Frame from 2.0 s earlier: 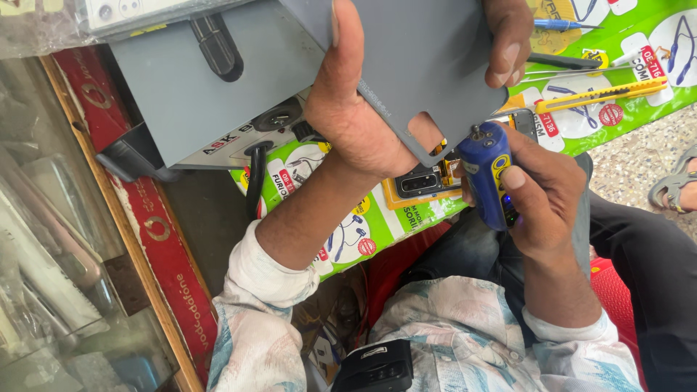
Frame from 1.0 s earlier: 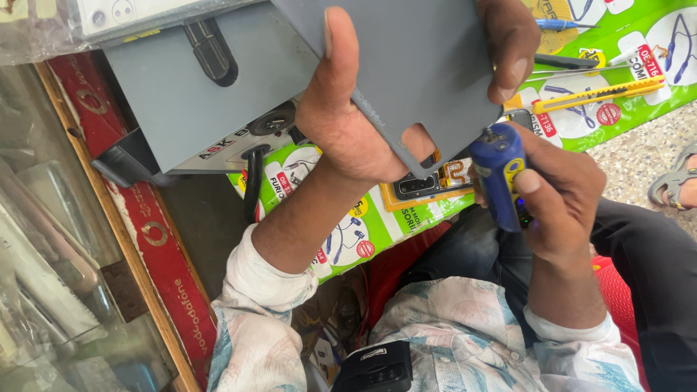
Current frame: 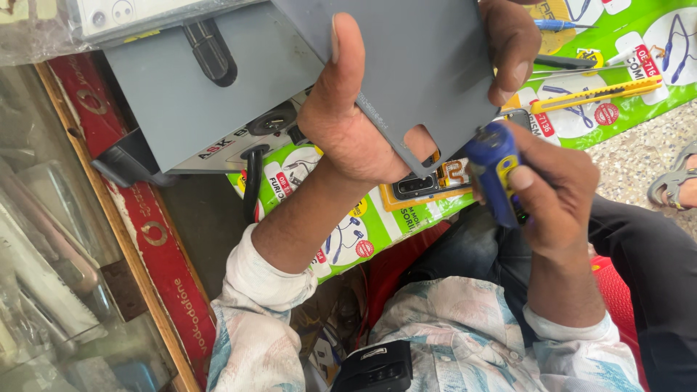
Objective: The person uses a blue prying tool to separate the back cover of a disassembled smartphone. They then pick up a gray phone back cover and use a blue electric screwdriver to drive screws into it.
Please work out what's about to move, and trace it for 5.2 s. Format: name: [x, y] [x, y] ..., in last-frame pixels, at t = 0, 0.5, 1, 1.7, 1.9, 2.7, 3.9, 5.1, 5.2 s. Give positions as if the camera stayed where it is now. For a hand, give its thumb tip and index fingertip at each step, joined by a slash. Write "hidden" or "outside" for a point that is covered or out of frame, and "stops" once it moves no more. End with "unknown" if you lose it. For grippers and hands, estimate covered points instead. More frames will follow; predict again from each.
gray phone back cover: [409, 56] [408, 55] [410, 57] [415, 57] [414, 56] [463, 64] [605, 23] [614, 28] [614, 29]
blue electric rotary tool: [498, 175] [504, 171] [508, 168] [509, 168] [510, 167] [549, 153] [509, 169] stops
left hand: [322, 35]/[480, 42] [322, 43]/[481, 43] [332, 51]/[499, 31] [339, 44]/[517, 32] [337, 38]/[503, 37] [416, 11]/[520, 73] [525, 67]/[500, 80] [526, 76]/[519, 74] [524, 75]/[516, 78]
right hand: [519, 174]/[491, 131] [525, 168]/[497, 130] [527, 166]/[497, 127] [532, 166]/[504, 127] [532, 164]/[504, 127] [515, 165]/[538, 111] [530, 170]/[494, 123] [523, 165]/[499, 116] [525, 164]/[499, 116]

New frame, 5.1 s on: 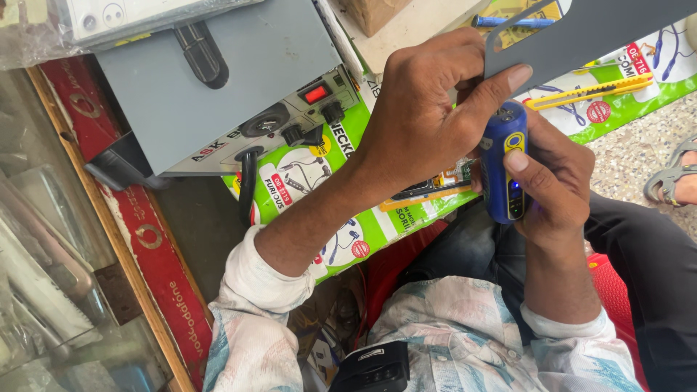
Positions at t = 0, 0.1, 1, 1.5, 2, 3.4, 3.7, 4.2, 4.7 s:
blue electric rotary tool: [504, 163] [504, 163] [529, 153] [536, 150] [538, 148] [527, 153] [540, 146] [558, 137] [593, 129]
left hand: [517, 73]/[511, 72] [516, 72]/[508, 75] [509, 73]/[506, 69] [508, 72]/[503, 71] [504, 74]/[498, 77] [508, 77]/[480, 92] [507, 76]/[479, 93] [503, 73]/[470, 91] [494, 72]/[474, 84]
right hand: [517, 163]/[493, 114] [519, 161]/[492, 114] [552, 151]/[520, 108] [556, 146]/[526, 107] [559, 145]/[531, 102] [549, 150]/[519, 106] [562, 143]/[531, 102] [584, 134]/[549, 99] [622, 121]/[587, 96]

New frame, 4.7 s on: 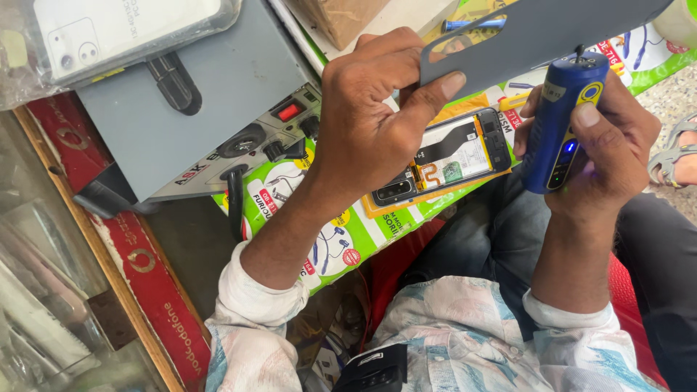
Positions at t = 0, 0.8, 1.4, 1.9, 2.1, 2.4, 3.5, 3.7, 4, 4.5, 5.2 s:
gray phone back cover: [547, 30] [536, 29] [542, 31] [537, 29] [537, 29] [543, 27] [539, 24] [535, 23] stops
blue electric rotary tool: [562, 124] [596, 111] [583, 116] [596, 108] [584, 112] [594, 108] [588, 114] [588, 112] [592, 110] [595, 108] [599, 107]
left hand: [454, 78]/[437, 91] [447, 76]/[437, 87] [448, 79]/[438, 86] [444, 77]/[439, 83] [445, 77]/[438, 83] [438, 76]/[432, 74] [440, 75]/[432, 81] [439, 75]/[431, 82] [437, 74]/[428, 84] [437, 74]/[425, 84] [431, 71]/[423, 79]
right hand: [588, 115]/[554, 91] [625, 106]/[588, 85] [609, 109]/[581, 80] [626, 101]/[587, 81] [613, 106]/[579, 77] [624, 100]/[588, 77] [615, 109]/[585, 79] [614, 104]/[581, 77] [617, 104]/[584, 80] [621, 101]/[589, 76] [631, 97]/[598, 74]

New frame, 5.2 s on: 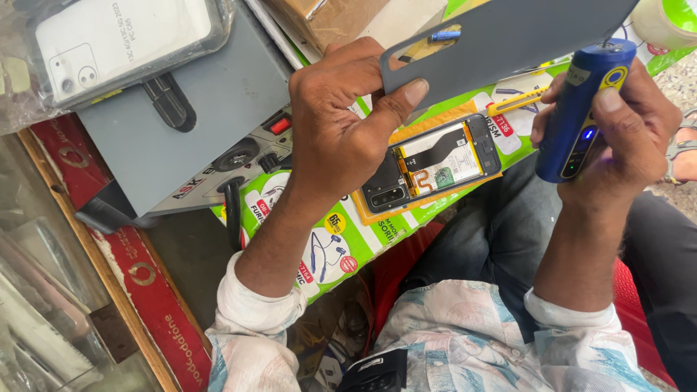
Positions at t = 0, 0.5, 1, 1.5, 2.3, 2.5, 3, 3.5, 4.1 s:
gray phone back cover: [509, 37] [510, 38] [509, 43] [503, 44] [507, 39] [507, 38] [502, 40] [431, 130] [419, 155]
blue electric rotary tool: [583, 112] [576, 115] [577, 113] [564, 116] [574, 115] [587, 113] [561, 116] [613, 104] [504, 161]
left hand: [418, 85]/[411, 93] [420, 86]/[412, 92] [423, 90]/[415, 96] [420, 89]/[413, 98] [417, 86]/[410, 90] [416, 86]/[410, 92] [419, 88]/[415, 85] [384, 97]/[378, 115] [426, 89]/[421, 97]
right hand: [611, 102]/[580, 81] [598, 111]/[570, 84] [599, 108]/[568, 89] [590, 110]/[562, 83] [601, 105]/[571, 85] [614, 107]/[581, 87] [585, 110]/[556, 80] [642, 92]/[608, 60] [455, 176]/[485, 114]

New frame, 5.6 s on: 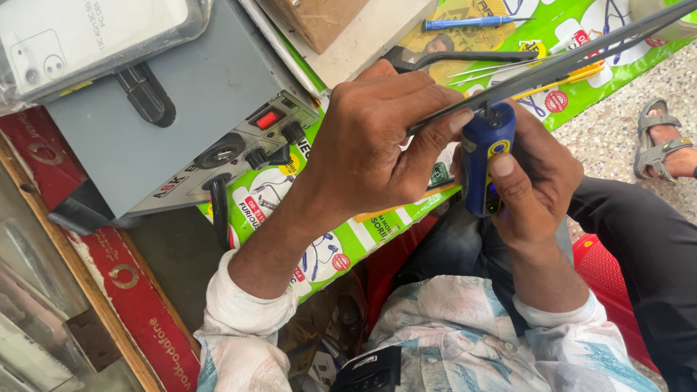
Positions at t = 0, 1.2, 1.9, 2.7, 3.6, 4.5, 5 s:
gray phone back cover: [550, 68] [549, 79] [546, 79] [537, 74] [540, 71] [515, 69] [505, 65]
blue electric rotary tool: [487, 159] [521, 145] [518, 145] [552, 130] [520, 141] [545, 125] [531, 128]
left hand: [465, 116]/[461, 108] [461, 126]/[459, 113] [461, 128]/[463, 111] [456, 125]/[453, 115] [460, 124]/[459, 112] [444, 123]/[426, 118] [438, 118]/[428, 110]
right hand: [502, 163]/[485, 115] [540, 152]/[528, 96] [541, 153]/[529, 97] [581, 131]/[560, 87] [540, 152]/[530, 92] [562, 115]/[554, 72] [549, 112]/[539, 75]

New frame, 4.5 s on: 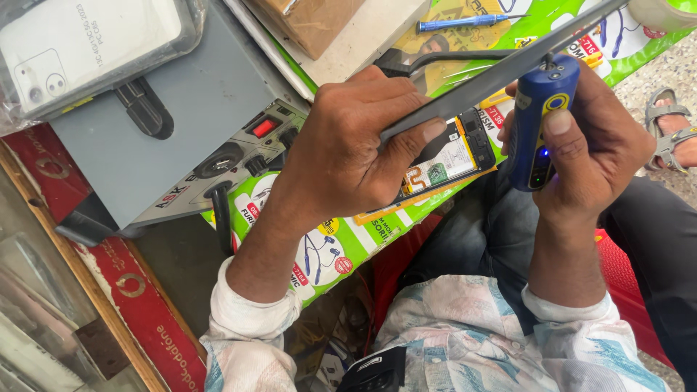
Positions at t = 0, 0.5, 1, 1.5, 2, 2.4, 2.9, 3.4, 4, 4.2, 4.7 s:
gray phone back cover: [506, 71] [497, 68] [498, 66] [499, 64] [499, 63] [497, 57] [485, 59] [482, 59] [464, 63] [473, 62] [480, 55]
blue electric rotary tool: [541, 124] [527, 128] [493, 143] [499, 138] [507, 137] [468, 163] [479, 155] [472, 159] [479, 151] [474, 159] [452, 173]
left hand: [439, 127]/[422, 122] [433, 122]/[423, 114] [434, 115]/[424, 111] [437, 121]/[421, 117] [439, 118]/[422, 120] [446, 112]/[434, 124] [438, 80]/[438, 130] [430, 94]/[428, 126] [409, 74]/[437, 118] [405, 78]/[425, 129] [426, 85]/[434, 120]
right hand: [556, 114]/[548, 71] [544, 111]/[533, 74] [504, 141]/[503, 90] [509, 133]/[513, 84] [511, 136]/[512, 88] [473, 168]/[483, 111] [487, 159]/[487, 106] [479, 166]/[484, 114] [488, 156]/[484, 104] [481, 167]/[480, 113] [458, 180]/[469, 126]

